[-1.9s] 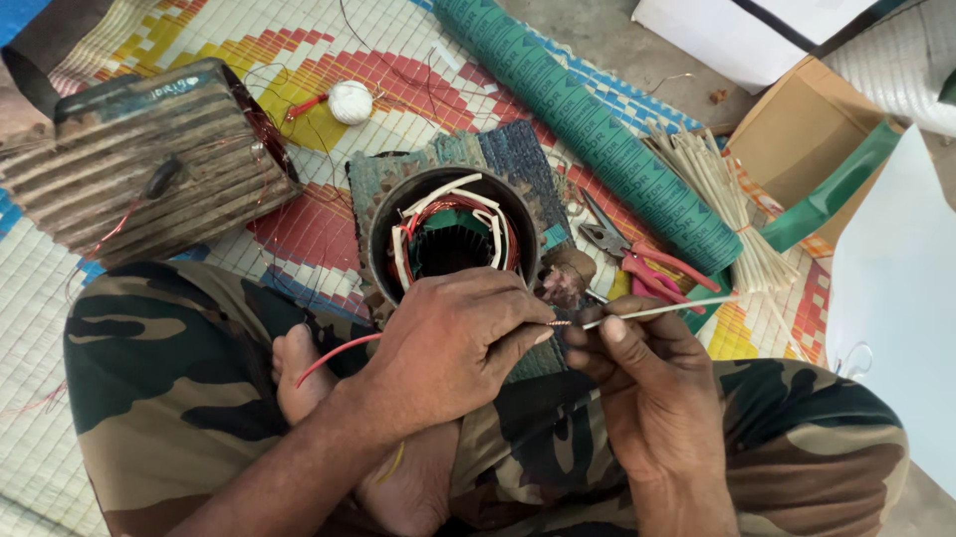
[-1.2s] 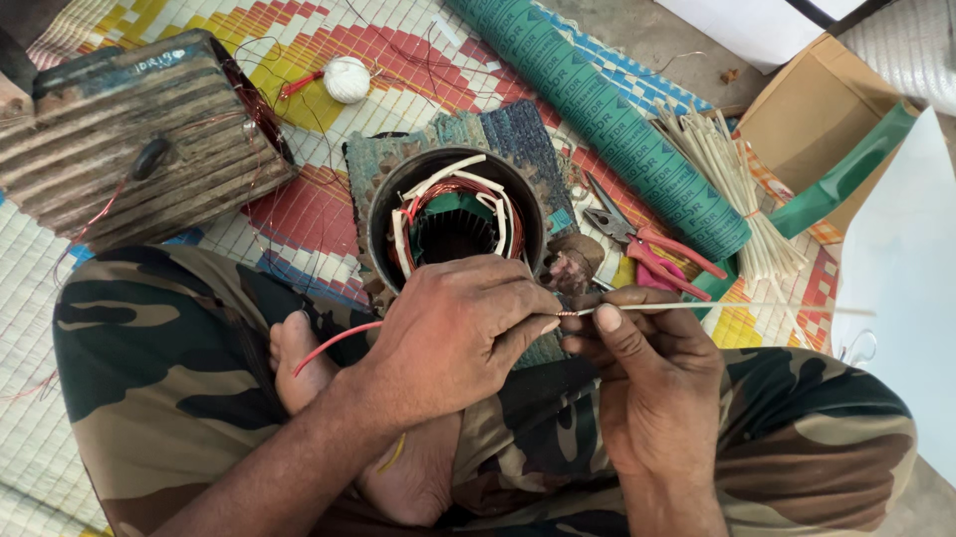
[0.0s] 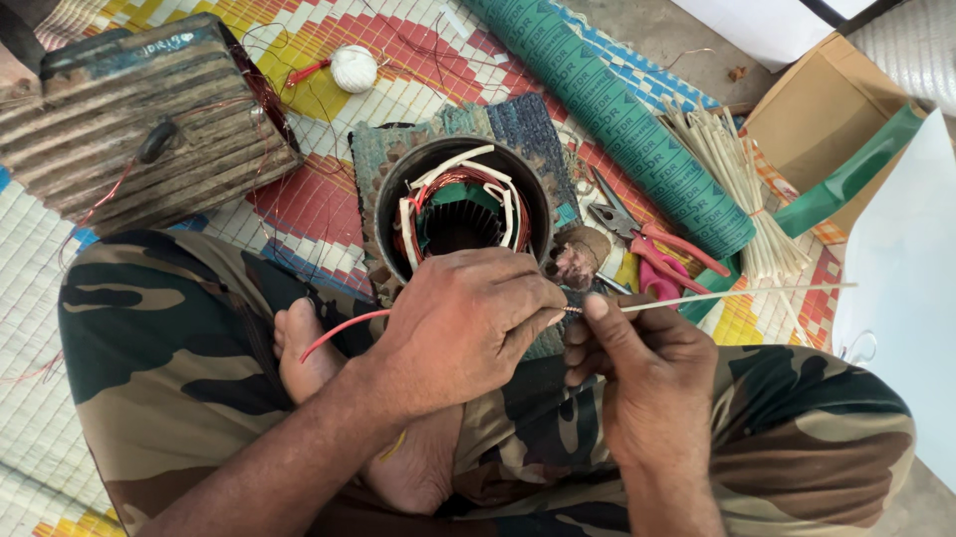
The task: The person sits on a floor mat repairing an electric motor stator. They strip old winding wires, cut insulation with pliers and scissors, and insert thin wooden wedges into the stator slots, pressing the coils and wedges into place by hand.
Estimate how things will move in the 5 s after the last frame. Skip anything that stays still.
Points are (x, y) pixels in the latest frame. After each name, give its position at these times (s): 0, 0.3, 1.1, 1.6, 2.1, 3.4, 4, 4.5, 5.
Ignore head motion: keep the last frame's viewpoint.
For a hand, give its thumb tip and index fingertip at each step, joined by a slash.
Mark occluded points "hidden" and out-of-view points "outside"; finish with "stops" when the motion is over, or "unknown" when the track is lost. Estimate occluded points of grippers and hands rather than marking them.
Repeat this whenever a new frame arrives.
pink-handled scissors: (648, 268) (648, 268) (648, 268) (648, 268) (648, 268) (648, 268) (648, 268) (640, 248) (642, 238)
thin cream insulation sleeve: (717, 295) (664, 310) (683, 287) (745, 317) (659, 255) (645, 300) (646, 283) (648, 278) (684, 275)
left hand: (558, 321)/(552, 306) (559, 323)/(553, 308) (546, 318)/(547, 307) (551, 320)/(546, 302) (548, 316)/(545, 302) (544, 317)/(538, 299) (537, 306)/(534, 292) stops
right hand: (599, 302)/(591, 310) (593, 286)/(579, 329) (586, 295)/(581, 318) (596, 302)/(591, 289) (573, 268)/(560, 283) (587, 290)/(583, 295) (602, 305)/(596, 308) (651, 277)/(664, 271) (664, 235)/(672, 233)

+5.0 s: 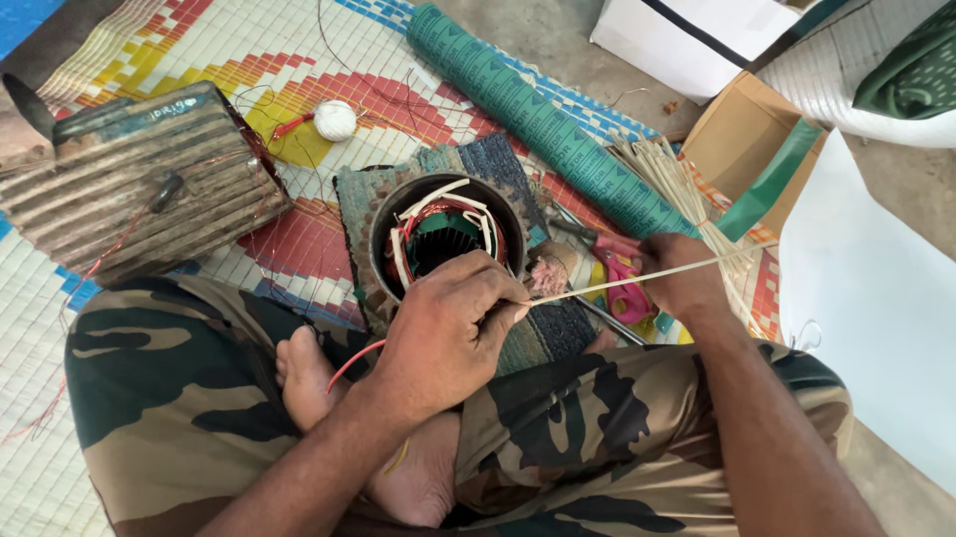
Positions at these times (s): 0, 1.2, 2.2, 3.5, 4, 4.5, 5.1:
pink-handled scissors: (609, 254) (689, 391) (646, 355) (617, 285) stops
bundle of cream insulation sleeves: (681, 206) (681, 206) (681, 206) (681, 206) (694, 203) (752, 198) (717, 215)
thin cream insulation sleeve: (645, 276) (641, 283) (526, 300) hidden hidden hidden hidden
red lead wire: (361, 354) (362, 366) hidden (357, 409) (396, 415) (388, 447) (413, 370)
left hand: (523, 309)/(517, 300) (548, 315)/(543, 298) (536, 314)/(530, 293) (486, 296)/(465, 317) (481, 298)/(475, 324) (504, 285)/(478, 268) (648, 339)/(628, 340)
right hand: (629, 250)/(636, 247) (667, 440)/(659, 430) (582, 411)/(590, 399) (606, 313)/(619, 301) (687, 229)/(704, 194) (746, 204)/(732, 211) (724, 242)/(662, 223)

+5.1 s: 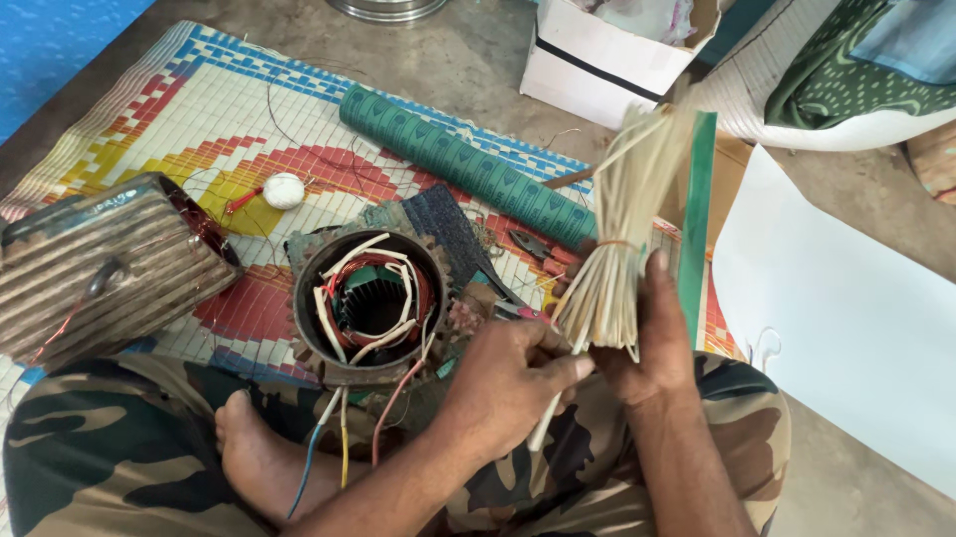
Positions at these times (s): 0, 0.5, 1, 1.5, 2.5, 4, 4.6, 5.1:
pink-handled scissors: (526, 313) (526, 313) (541, 322) (547, 311) (700, 310) (549, 325) (573, 273) (573, 273)
bundle of cream insulation sleeves: (620, 239) (584, 253) (546, 261) (545, 264) (556, 244) (519, 248) (516, 267) (507, 276)
thick cream insulation sleeve: (562, 380) (512, 324) (446, 271) (458, 262) (482, 244) (506, 258) (489, 300) (563, 334)
left hand: (587, 365)/(572, 368) (526, 318)/(521, 333) (466, 265)/(468, 274) (499, 266)/(499, 272) (527, 243)/(523, 250) (496, 258)/(510, 254) (495, 259)/(493, 254) outside/(422, 522)
right hand: (651, 262)/(595, 250) (590, 261)/(559, 266) (554, 347)/(560, 334) (550, 301)/(553, 268) (740, 367)/(763, 362) (582, 347)/(554, 370) (569, 300)/(571, 296) (538, 376)/(527, 360)

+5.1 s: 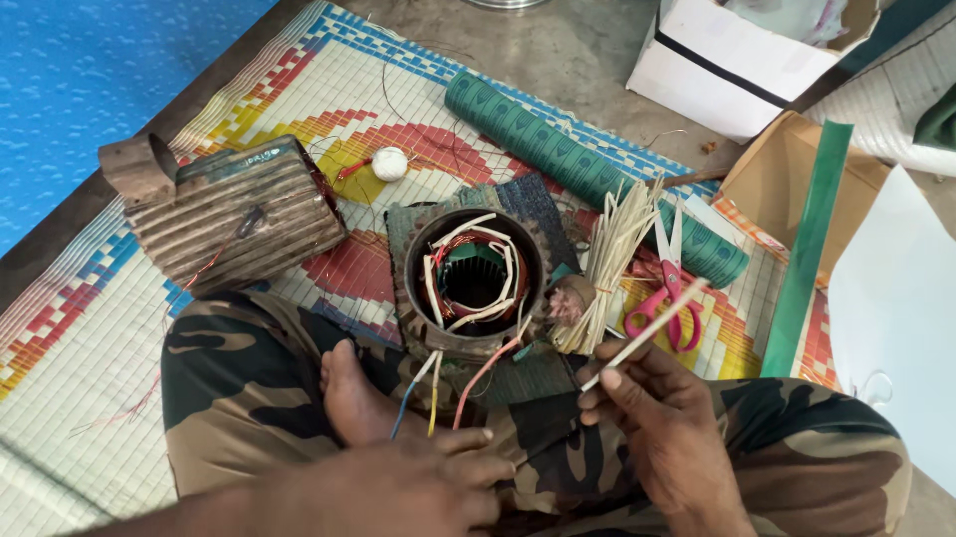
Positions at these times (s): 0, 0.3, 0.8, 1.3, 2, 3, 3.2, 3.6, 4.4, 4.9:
thick cream insulation sleeve: (644, 336) (656, 352) (702, 365) (741, 365) (786, 400) (748, 385) (748, 374) (752, 374) (718, 352) (699, 370)
red lead wire: (472, 382) (459, 332) (606, 406) (599, 405) (610, 388) (615, 353) (620, 359) (619, 343) (607, 347) (584, 349)
left hand: (459, 523)/(488, 483) (515, 484)/(534, 459) (596, 436)/(591, 410) (576, 425)/(575, 404) (572, 404)/(593, 374) (599, 371)/(603, 357) (600, 372)/(608, 353) (602, 353)/(600, 337) (572, 359)/(595, 344) (577, 357)/(576, 341)
right hand: (612, 372)/(602, 355) (630, 388)/(615, 368) (668, 392)/(656, 370) (658, 405)/(651, 376) (676, 399)/(670, 373) (650, 334)/(641, 368) (650, 326)/(631, 343) (660, 357)/(661, 334) (640, 350)/(631, 337) (602, 343)/(603, 355)

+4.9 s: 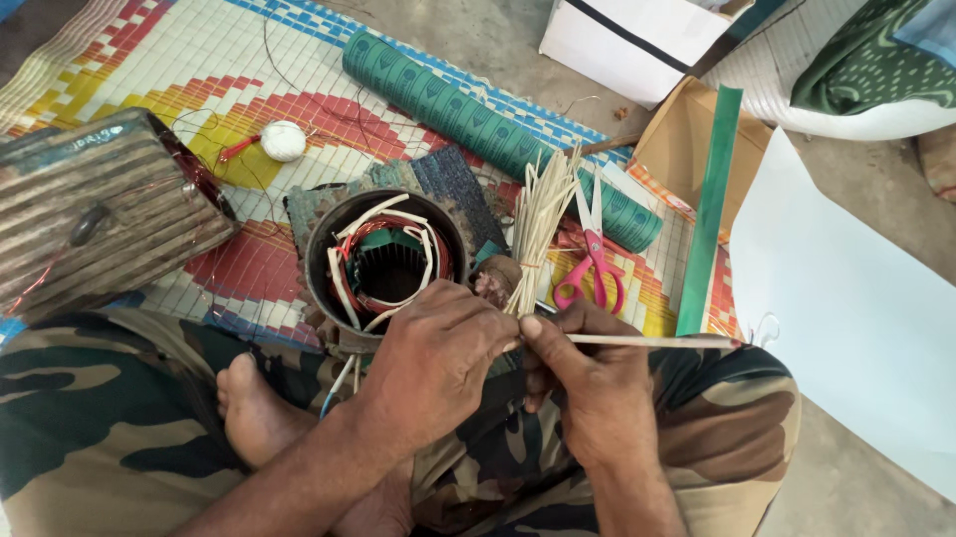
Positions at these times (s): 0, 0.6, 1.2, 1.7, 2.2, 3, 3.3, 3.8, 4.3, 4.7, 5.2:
thick cream insulation sleeve: (630, 340) (619, 315) (533, 410) (472, 433) (464, 424) (457, 427) (463, 430) (481, 421) (483, 400) (484, 367) (480, 359)
red lead wire: (520, 340) (518, 337) (454, 354) hidden hidden outside outside outside outside (521, 509) (503, 494)
left hand: (513, 344)/(511, 328) (514, 347)/(506, 333) (458, 398)/(449, 373) (477, 437)/(500, 447) (481, 438)/(464, 449) outside outside outside outside outside outside
right hand: (537, 324)/(538, 336) (536, 333)/(535, 326) (625, 458)/(614, 441) unknown

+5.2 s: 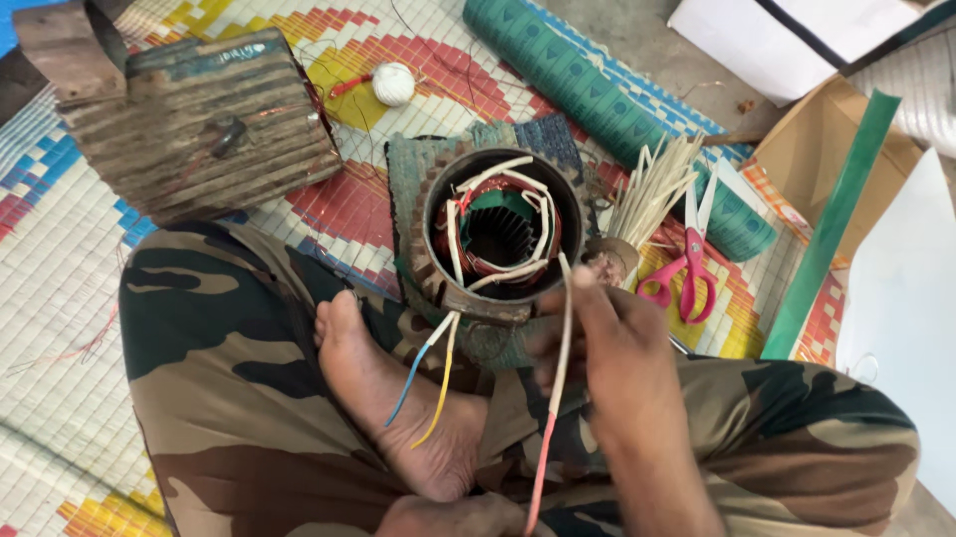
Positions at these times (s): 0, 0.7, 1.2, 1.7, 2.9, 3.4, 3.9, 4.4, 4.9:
thick cream insulation sleeve: (565, 337) (581, 301) (602, 277) (614, 293) (604, 270) hidden hidden hidden hidden
red lead wire: (541, 470) (521, 380) (501, 286) (490, 310) (486, 274) (497, 280) (493, 281) (484, 286) (464, 335)
motor stator with copper windings: (499, 231) (499, 231) (507, 245) (513, 258) (517, 241) (512, 239) (505, 231) stops
left hand: (520, 520)/(505, 512) (476, 384)/(464, 345) (448, 345)/(432, 335) (449, 364)/(439, 356) (479, 351)/(480, 345) (463, 346)/(457, 339) (460, 338)/(446, 328) (470, 350)/(458, 356) (465, 377)/(448, 382)
right hand: (581, 273)/(555, 292) (511, 380)/(495, 340) (524, 292)/(529, 279) (513, 326)/(516, 304) (496, 299)/(495, 293) (501, 279)/(503, 271) (489, 292)/(488, 282) (492, 283)/(499, 276) (508, 287)/(510, 276)

